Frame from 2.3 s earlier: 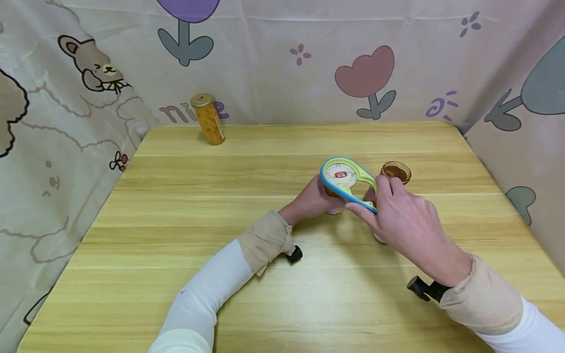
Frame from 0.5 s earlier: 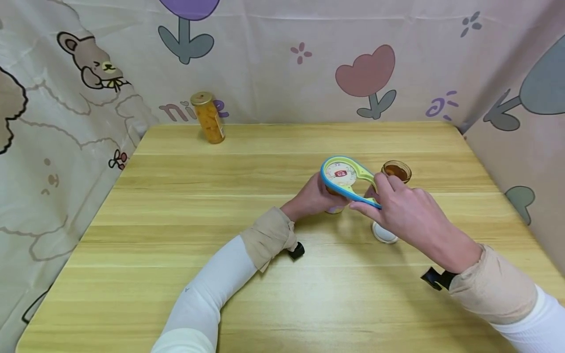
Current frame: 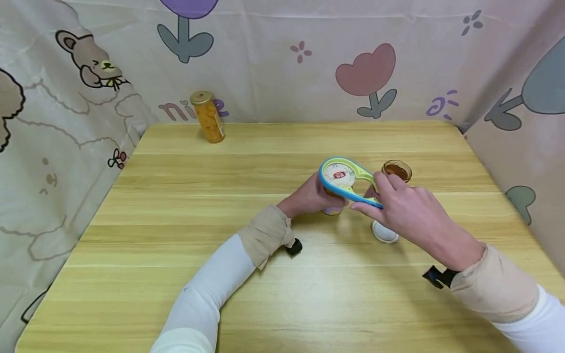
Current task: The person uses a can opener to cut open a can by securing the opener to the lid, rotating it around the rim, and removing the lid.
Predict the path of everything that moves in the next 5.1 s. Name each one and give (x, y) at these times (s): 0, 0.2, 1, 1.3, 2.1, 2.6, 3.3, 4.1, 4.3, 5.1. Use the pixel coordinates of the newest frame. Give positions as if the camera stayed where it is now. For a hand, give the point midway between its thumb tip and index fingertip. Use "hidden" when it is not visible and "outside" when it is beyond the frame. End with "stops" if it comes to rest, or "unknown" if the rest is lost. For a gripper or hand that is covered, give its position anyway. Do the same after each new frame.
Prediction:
blue and green jar opener: (365, 188) (365, 188) (365, 188) (365, 188) (366, 187) (366, 186) (372, 181) (380, 179) (386, 189) (395, 240)
white jar lid with red logo: (339, 176) (339, 175) (338, 177) (338, 177) (339, 177) (338, 177) (343, 170) (356, 159) (361, 163) (372, 208)
right hand: (364, 201) (363, 201) (365, 202) (365, 202) (366, 201) (365, 199) (369, 191) (381, 186) (385, 188) (394, 237)

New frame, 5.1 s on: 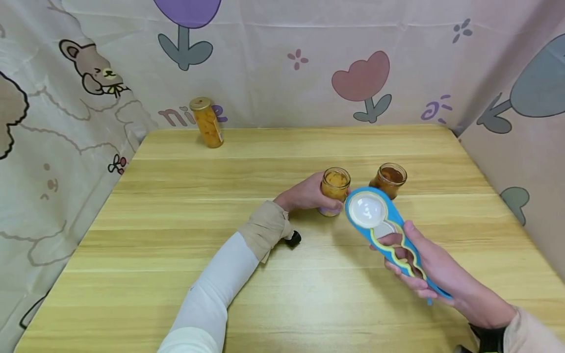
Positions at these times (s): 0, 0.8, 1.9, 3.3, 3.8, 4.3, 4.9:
blue and green jar opener: (391, 240) (376, 256) (371, 254) (368, 259) (368, 254) stops
white jar lid with red logo: (367, 209) (353, 229) (344, 231) (342, 239) stops
left hand: (342, 198) (342, 191) (343, 191) (344, 190) (347, 187) (342, 172) (233, 110)
right hand: (390, 237) (373, 251) (366, 251) (354, 270) (361, 272) (360, 266) (359, 264)

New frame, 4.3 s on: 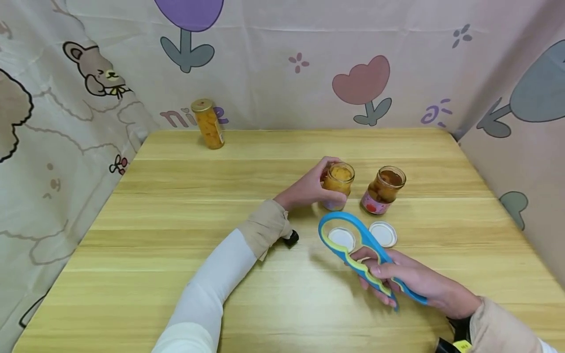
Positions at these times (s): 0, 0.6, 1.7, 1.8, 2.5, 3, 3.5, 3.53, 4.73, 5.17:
blue and green jar opener: (365, 254) (363, 255) (356, 256) (358, 256) (360, 256) (361, 259) (361, 261) (361, 261) hidden (367, 238)
tall orange fruit jar with gold lid: (208, 125) (208, 125) (209, 124) (210, 124) (210, 129) (216, 136) (232, 145) (232, 146) (273, 172) (282, 184)
left hand: (341, 175) (234, 113) (197, 110) (198, 109) (205, 116) (214, 125) (231, 136) (232, 137) (278, 166) (288, 183)

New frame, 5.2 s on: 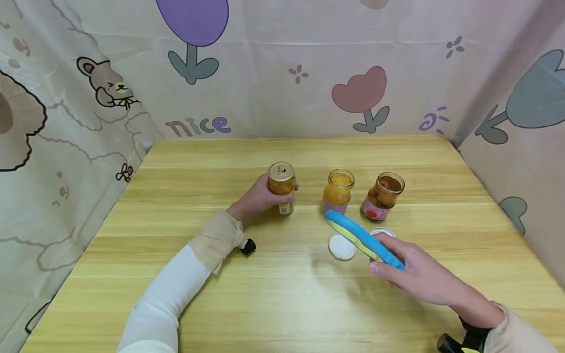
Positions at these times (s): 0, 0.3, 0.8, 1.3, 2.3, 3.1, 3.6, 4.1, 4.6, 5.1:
blue and green jar opener: (365, 241) (365, 237) (354, 226) (348, 212) (318, 188) stops
tall orange fruit jar with gold lid: (282, 189) (282, 189) (286, 190) (293, 192) stops
left hand: (289, 188) (290, 190) (293, 191) (301, 192) (303, 188) (302, 190) stops
right hand: (364, 260) (363, 253) (350, 237) (346, 218) (318, 196) (316, 198) (318, 201) (316, 202) (314, 201) (312, 195)

